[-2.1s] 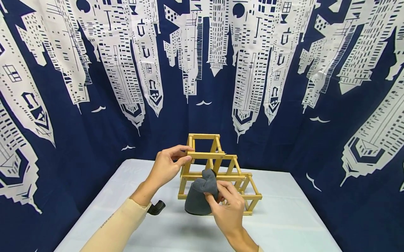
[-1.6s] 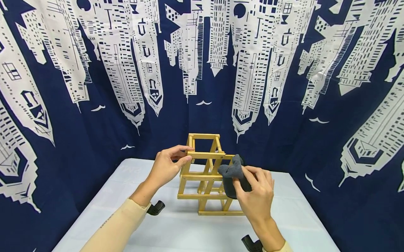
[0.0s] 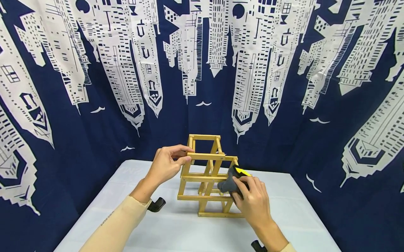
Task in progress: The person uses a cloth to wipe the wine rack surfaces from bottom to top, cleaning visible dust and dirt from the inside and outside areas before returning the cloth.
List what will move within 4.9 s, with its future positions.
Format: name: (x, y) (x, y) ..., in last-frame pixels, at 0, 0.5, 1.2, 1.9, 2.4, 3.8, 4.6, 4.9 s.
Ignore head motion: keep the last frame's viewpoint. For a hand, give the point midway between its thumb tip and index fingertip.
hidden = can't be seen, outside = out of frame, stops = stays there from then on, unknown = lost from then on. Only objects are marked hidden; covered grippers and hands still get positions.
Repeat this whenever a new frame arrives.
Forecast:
dark gray cloth: (234, 181) (239, 183) (217, 177) (217, 183) (218, 179) (188, 181) stops
right hand: (238, 184) (248, 175) (224, 164) (221, 174) (226, 167) (197, 168) stops

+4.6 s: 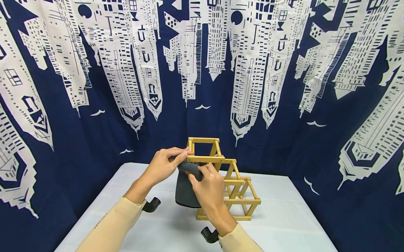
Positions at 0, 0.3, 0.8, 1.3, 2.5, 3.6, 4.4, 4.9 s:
dark gray cloth: (187, 184) (189, 184) (214, 182) (209, 160) (204, 160) (207, 160) (207, 159) (235, 166)
left hand: (195, 154) (193, 152) (194, 161) (195, 166) (191, 175) stops
right hand: (196, 171) (198, 173) (224, 169) (215, 155) (203, 160) (202, 157) (213, 159) (238, 160)

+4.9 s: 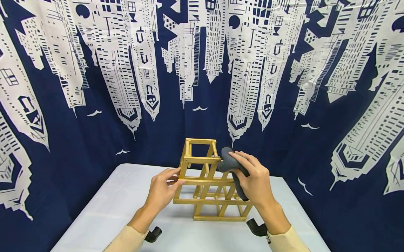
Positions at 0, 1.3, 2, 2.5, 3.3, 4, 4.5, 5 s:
wooden wine rack: (210, 181) (210, 180) (205, 183) stops
dark gray cloth: (232, 167) (273, 192) (270, 195) (263, 197) (252, 197) (241, 201) (219, 203) (198, 205)
left hand: (188, 174) (244, 182) (235, 188) (221, 192) (207, 188) (200, 183) stops
right hand: (235, 161) (277, 184) (275, 188) (269, 189) (258, 190) (247, 197) (225, 199) (201, 202)

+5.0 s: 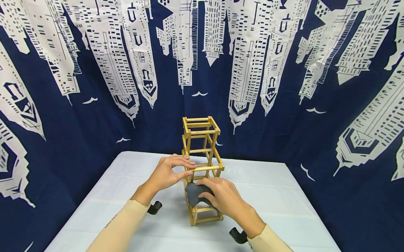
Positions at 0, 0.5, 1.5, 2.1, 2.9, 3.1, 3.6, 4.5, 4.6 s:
dark gray cloth: (198, 195) (196, 202) (222, 200) (224, 192) (226, 204) (224, 205) (210, 217) (210, 229) (214, 229)
right hand: (201, 191) (197, 200) (224, 199) (225, 188) (226, 201) (226, 207) (213, 222) (212, 226) (216, 226)

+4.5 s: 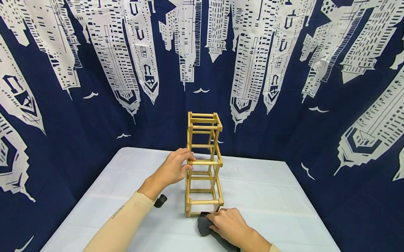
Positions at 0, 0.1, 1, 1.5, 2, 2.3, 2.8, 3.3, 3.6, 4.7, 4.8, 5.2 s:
dark gray cloth: (210, 227) (215, 227) (227, 198) (223, 187) (209, 184) (193, 184) (200, 185) (212, 184) (218, 172) (200, 166) (202, 166) (221, 159)
left hand: (199, 164) (199, 164) (200, 165) (200, 164) (200, 162) (199, 161) (199, 161) (200, 161) (196, 161) (196, 178) stops
right hand: (213, 224) (217, 223) (227, 192) (225, 180) (212, 179) (196, 180) (204, 180) (213, 176) (219, 165) (202, 165) (206, 165) (225, 157)

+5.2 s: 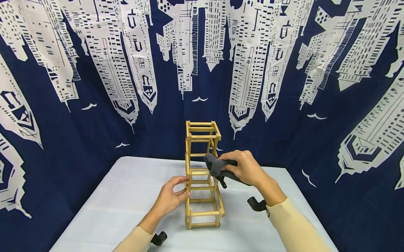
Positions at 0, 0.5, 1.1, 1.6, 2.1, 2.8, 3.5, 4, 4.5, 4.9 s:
dark gray cloth: (220, 168) (221, 170) (220, 166) (222, 169) (226, 173) (223, 169) (223, 165) (225, 169) (212, 158) (191, 158)
right hand: (223, 166) (219, 165) (220, 160) (223, 165) (227, 167) (225, 166) (224, 162) (223, 165) (212, 158) (192, 159)

